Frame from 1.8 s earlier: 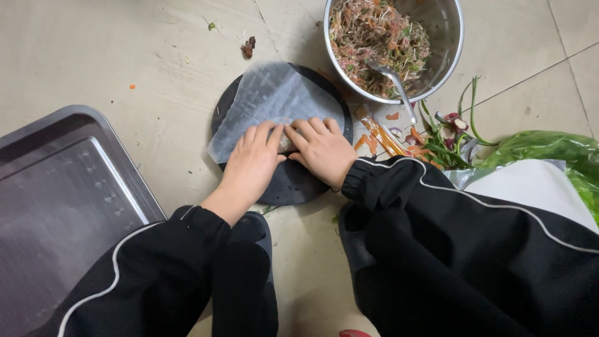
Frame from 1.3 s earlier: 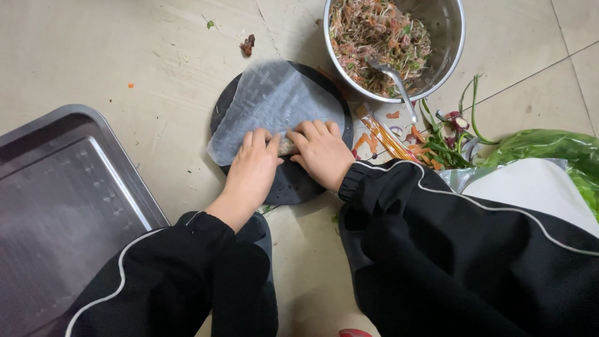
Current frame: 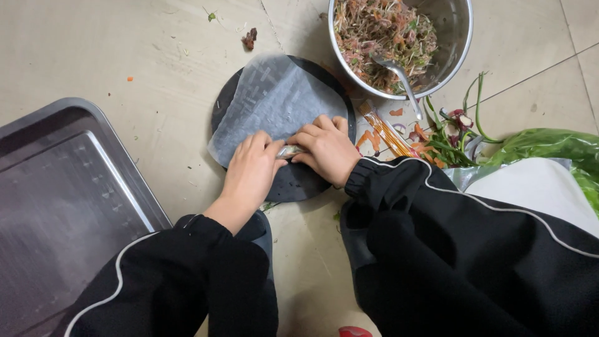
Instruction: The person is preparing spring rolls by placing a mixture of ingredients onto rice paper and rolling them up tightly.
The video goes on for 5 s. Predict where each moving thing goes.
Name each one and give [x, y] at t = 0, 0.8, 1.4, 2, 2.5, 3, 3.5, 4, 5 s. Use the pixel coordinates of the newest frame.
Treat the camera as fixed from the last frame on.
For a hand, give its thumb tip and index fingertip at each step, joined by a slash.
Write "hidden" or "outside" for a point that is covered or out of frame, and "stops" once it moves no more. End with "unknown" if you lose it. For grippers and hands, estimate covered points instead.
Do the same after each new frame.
rice paper spring roll: [281, 122] [278, 122] [283, 113] [281, 117] [276, 116] [279, 113] [276, 114] stops
left hand: [284, 166]/[280, 142] [277, 138]/[269, 132] [293, 164]/[300, 130] [309, 167]/[310, 129] [311, 166]/[310, 126] [313, 170]/[311, 124] [310, 168]/[310, 125] [307, 170]/[305, 125] [239, 151]/[221, 158]
right hand: [292, 163]/[293, 143] [291, 141]/[292, 128] [322, 141]/[326, 129] [331, 135]/[331, 145] [323, 135]/[324, 136] [318, 130]/[332, 128] [325, 126]/[329, 126] [312, 145]/[323, 119] [266, 174]/[256, 137]

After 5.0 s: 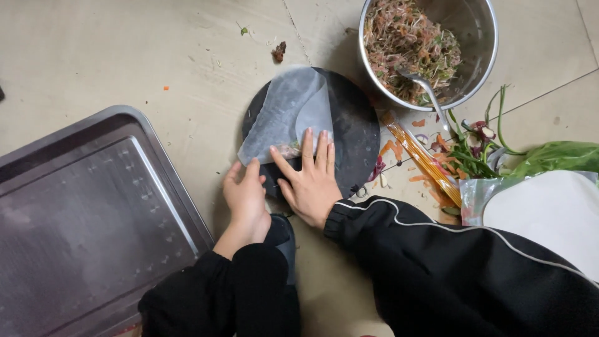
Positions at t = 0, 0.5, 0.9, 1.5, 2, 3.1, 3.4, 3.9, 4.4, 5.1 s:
left hand: [256, 159]/[237, 165] [276, 144]/[261, 152] [265, 150]/[257, 155] [267, 161]/[263, 160] [272, 161]/[240, 146] [292, 168]/[300, 150] [290, 170]/[303, 151] [293, 171]/[306, 152] [291, 166]/[307, 150] [285, 148]/[302, 139]
right hand: [282, 182]/[274, 145] [288, 182]/[297, 143] [282, 183]/[272, 146] [271, 185]/[275, 144] [271, 185]/[279, 140] [307, 191]/[307, 143] [318, 187]/[317, 139] [320, 165]/[312, 148] [318, 160]/[310, 144] [317, 147]/[311, 139]

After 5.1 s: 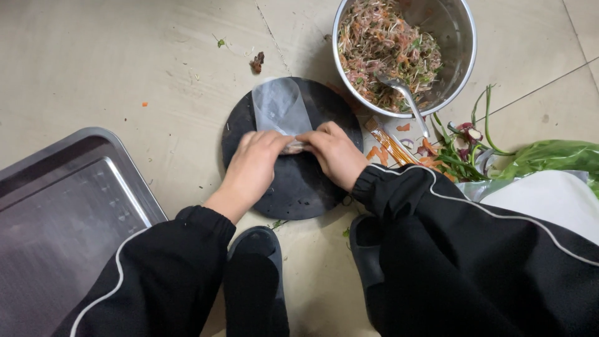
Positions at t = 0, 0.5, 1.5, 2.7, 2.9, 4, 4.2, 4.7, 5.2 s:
left hand: [275, 150]/[291, 140] [275, 131]/[275, 115] [274, 129]/[270, 122] [272, 153]/[267, 126] [270, 153]/[267, 127] [273, 152]/[269, 131] [272, 146]/[267, 133] [265, 125]/[265, 117] [278, 126]/[285, 112]
right hand: [307, 148]/[302, 140] [305, 133]/[300, 128] [304, 122]/[301, 116] [307, 142]/[301, 118] [308, 141]/[302, 118] [304, 141]/[298, 122] [304, 137]/[296, 118] [305, 117]/[302, 117] [304, 113]/[307, 115]

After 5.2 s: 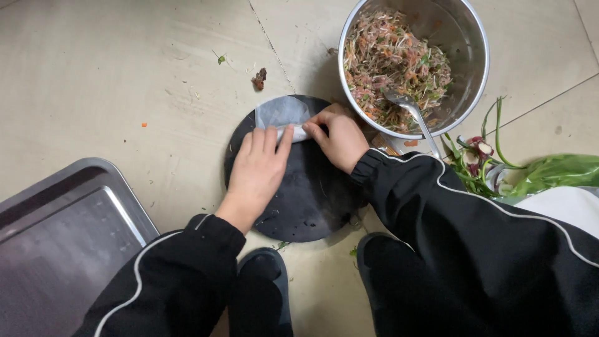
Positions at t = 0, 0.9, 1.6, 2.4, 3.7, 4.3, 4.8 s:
rice paper spring roll: [288, 129] [285, 125] [284, 115] [284, 110] outside outside outside
left hand: [281, 141]/[288, 126] [278, 138]/[276, 120] [275, 116]/[275, 116] [276, 108]/[271, 107] outside outside outside
right hand: [306, 126]/[309, 127] [298, 132]/[295, 120] [297, 112]/[296, 108] [295, 99]/[305, 108] [300, 205]/[305, 164] stops

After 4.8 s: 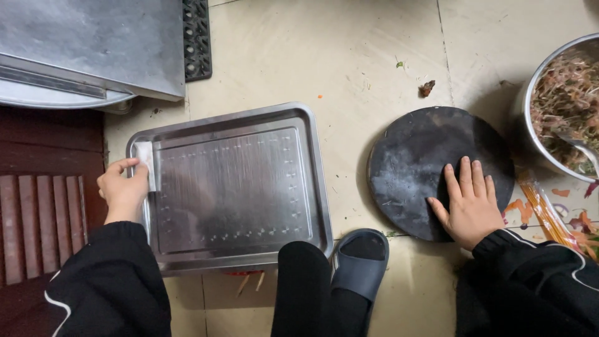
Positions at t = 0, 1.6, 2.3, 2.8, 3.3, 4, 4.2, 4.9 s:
rice paper spring roll: [145, 165] [143, 198] hidden hidden hidden hidden hidden hidden
translucent rice paper sheet: outside outside outside outside [556, 237] [435, 162] [446, 156] [425, 157]
metal spoon: [586, 153] [586, 153] [586, 153] [586, 153] [586, 153] [586, 153] [586, 153] outside
left hand: [142, 169]/[140, 166] [156, 122]/[153, 143] [435, 195]/[424, 212] [398, 265]/[410, 265] [466, 249]/[445, 224] [404, 187]/[390, 184] [417, 207]/[387, 172] [429, 239]/[442, 201]
right hand: [431, 201]/[452, 166] [441, 210]/[455, 176] outside outside [558, 265]/[562, 253] [460, 236]/[456, 216] [528, 228]/[519, 213] outside

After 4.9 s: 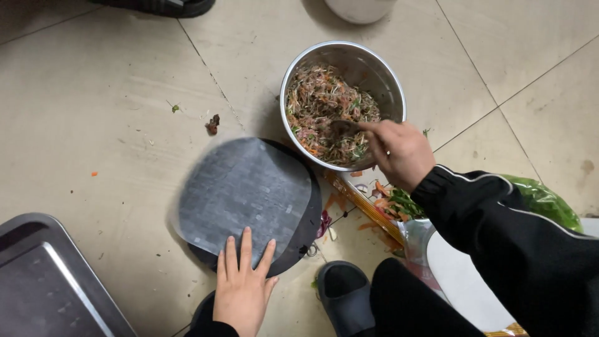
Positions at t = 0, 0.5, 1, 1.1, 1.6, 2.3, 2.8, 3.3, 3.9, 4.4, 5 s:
translucent rice paper sheet: [243, 199] [243, 200] [245, 198] [246, 198] [245, 196] [247, 196] [246, 196] [247, 195] [254, 190] [249, 189] [249, 191]
metal spoon: [359, 128] [344, 136] [339, 127] [348, 131] [346, 127] [348, 113] [346, 127] [364, 113] [318, 203] [292, 208] [288, 217]
spoonful of meat and vegetable filling: hidden hidden hidden hidden hidden hidden hidden [336, 108] [283, 207] [263, 219] [260, 225]
left hand: [276, 278]/[271, 239] [254, 279]/[271, 240] [255, 280]/[272, 240] [256, 279]/[272, 240] [254, 280]/[274, 239] [254, 280]/[274, 238] [255, 278]/[274, 238] [257, 279]/[275, 238] [275, 281]/[278, 241] [267, 277]/[268, 261] [264, 258]/[258, 258]
right hand: [373, 134]/[363, 122] [353, 137]/[345, 129] [355, 128]/[342, 127] [360, 126]/[346, 126] [367, 126]/[354, 122] [360, 116]/[350, 112] [362, 122]/[348, 120] [388, 113]/[373, 108] [341, 198]/[325, 195] [318, 216]/[303, 208] [316, 227]/[300, 218]

